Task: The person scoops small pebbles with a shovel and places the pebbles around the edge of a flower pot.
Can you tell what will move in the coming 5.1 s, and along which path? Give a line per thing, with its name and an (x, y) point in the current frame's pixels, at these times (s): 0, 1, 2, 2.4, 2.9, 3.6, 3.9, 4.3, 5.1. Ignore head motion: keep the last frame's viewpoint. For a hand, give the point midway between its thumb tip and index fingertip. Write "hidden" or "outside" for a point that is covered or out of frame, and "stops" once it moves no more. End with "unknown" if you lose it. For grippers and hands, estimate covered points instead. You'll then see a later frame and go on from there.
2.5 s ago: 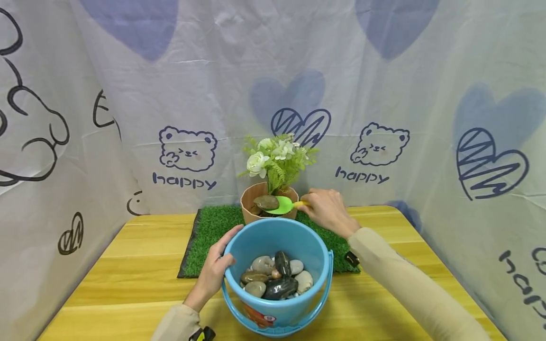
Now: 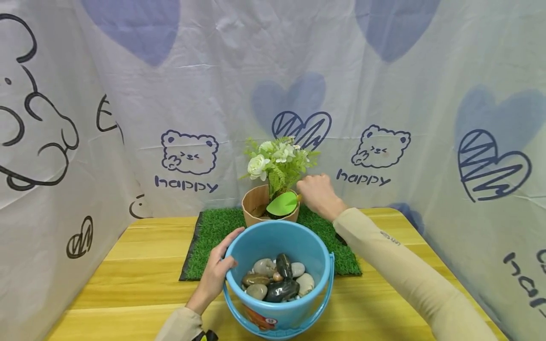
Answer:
green toy shovel with yellow handle: (287, 203) (285, 207) (281, 216) (279, 220) (278, 224) (278, 225) (279, 231) (284, 241) (299, 270)
right hand: (298, 197) (299, 209) (296, 219) (296, 223) (294, 226) (296, 227) (298, 232) (305, 240) (315, 255)

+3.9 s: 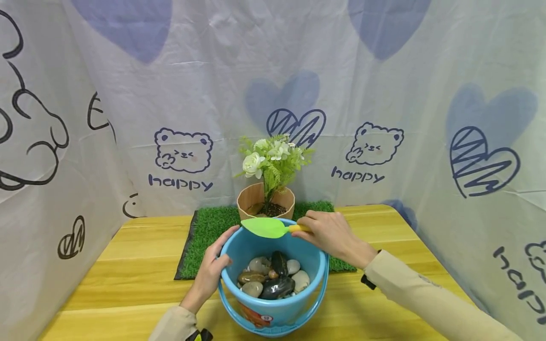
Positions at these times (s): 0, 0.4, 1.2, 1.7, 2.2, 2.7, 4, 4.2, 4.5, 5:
green toy shovel with yellow handle: (275, 228) (279, 238) (295, 267) (296, 270) (296, 269) (293, 269) (283, 258) (282, 259) (280, 255) (280, 249)
small dark oblong pebble: (279, 263) (279, 263) (279, 263) (279, 263) (279, 263) (276, 260) (269, 254) (270, 253) (268, 251) (263, 247)
right hand: (293, 229) (300, 237) (310, 252) (308, 256) (306, 253) (304, 251) (293, 249) (293, 250) (294, 247) (295, 245)

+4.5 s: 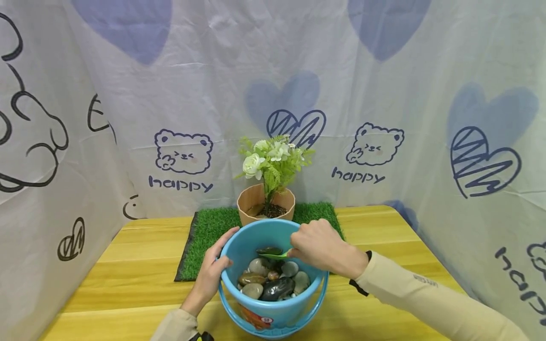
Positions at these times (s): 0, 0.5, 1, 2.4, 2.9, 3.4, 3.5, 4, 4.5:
green toy shovel with yellow handle: (281, 257) (280, 251) (277, 246) stops
small dark oblong pebble: (269, 252) (263, 248) (255, 246) (250, 246) (249, 244) (248, 244) (248, 244) (247, 245) (250, 241)
right hand: (294, 249) (295, 246) (291, 239) stops

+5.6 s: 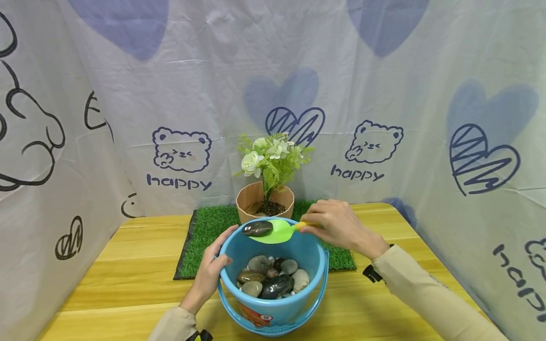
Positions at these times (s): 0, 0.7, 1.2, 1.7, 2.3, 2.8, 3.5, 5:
green toy shovel with yellow handle: (282, 230) (286, 216) (287, 204) (280, 205) (273, 211) (271, 210) (274, 209) (277, 222)
small dark oblong pebble: (258, 228) (266, 216) (267, 202) (261, 204) (254, 211) (249, 207) stops
right hand: (297, 226) (300, 213) (299, 204) (289, 205) (284, 208) (283, 208) (288, 210) (290, 225)

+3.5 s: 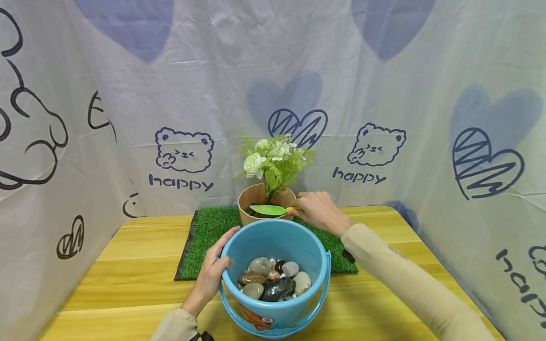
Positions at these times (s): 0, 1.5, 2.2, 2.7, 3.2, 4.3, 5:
green toy shovel with yellow handle: (276, 210) (279, 223) (280, 234) (291, 253) (294, 277) stops
large glossy black pebble: (278, 289) (278, 289) (278, 289) (278, 289) (278, 289) (274, 282) (272, 279)
right hand: (290, 212) (292, 227) (295, 236) (305, 245) (312, 258) (305, 263) (303, 266)

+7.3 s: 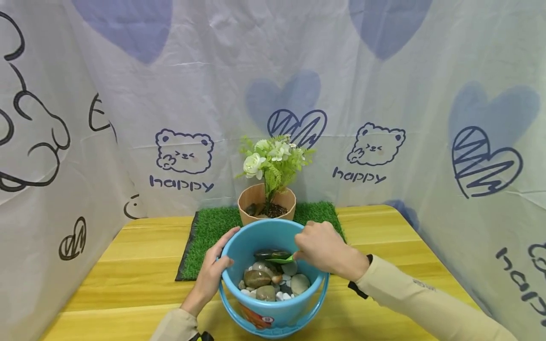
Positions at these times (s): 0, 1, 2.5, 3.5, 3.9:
green toy shovel with yellow handle: (285, 260) (281, 248) (280, 243) (284, 242) (289, 238)
large glossy black pebble: (272, 255) (264, 245) (258, 239) (261, 235) (267, 232)
right hand: (298, 252) (293, 239) (290, 236) (296, 235) (301, 232)

